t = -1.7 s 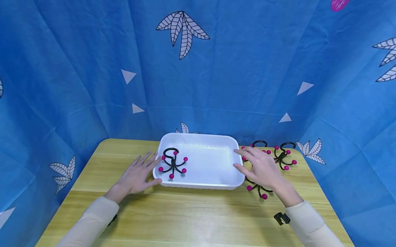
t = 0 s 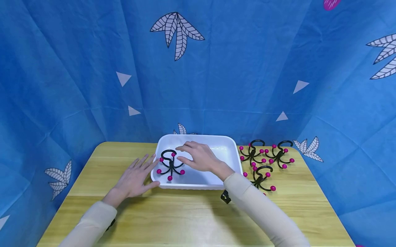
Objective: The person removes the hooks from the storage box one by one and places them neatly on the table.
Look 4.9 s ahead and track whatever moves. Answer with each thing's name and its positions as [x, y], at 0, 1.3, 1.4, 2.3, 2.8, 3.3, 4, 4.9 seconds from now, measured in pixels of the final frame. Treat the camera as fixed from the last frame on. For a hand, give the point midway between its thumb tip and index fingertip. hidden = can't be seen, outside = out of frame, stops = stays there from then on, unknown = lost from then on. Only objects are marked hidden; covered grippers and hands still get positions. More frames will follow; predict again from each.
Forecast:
black hook with pink ball tips: [171, 165] [171, 165] [171, 165] [175, 165] [181, 163] [191, 161] [202, 159] [226, 154]
right hand: [179, 154] [169, 151] [170, 152] [174, 154] [181, 152] [192, 150] [205, 148] [231, 142]

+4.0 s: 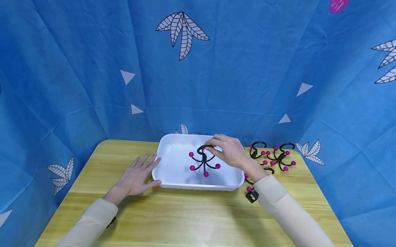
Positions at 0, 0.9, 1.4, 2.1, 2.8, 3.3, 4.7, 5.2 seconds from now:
black hook with pink ball tips: [204, 159] [228, 154] [243, 150] [270, 150] [288, 156] [296, 165] [292, 185] [292, 185]
right hand: [207, 148] [233, 143] [252, 138] [280, 137] [300, 142] [309, 152] [302, 174] [301, 172]

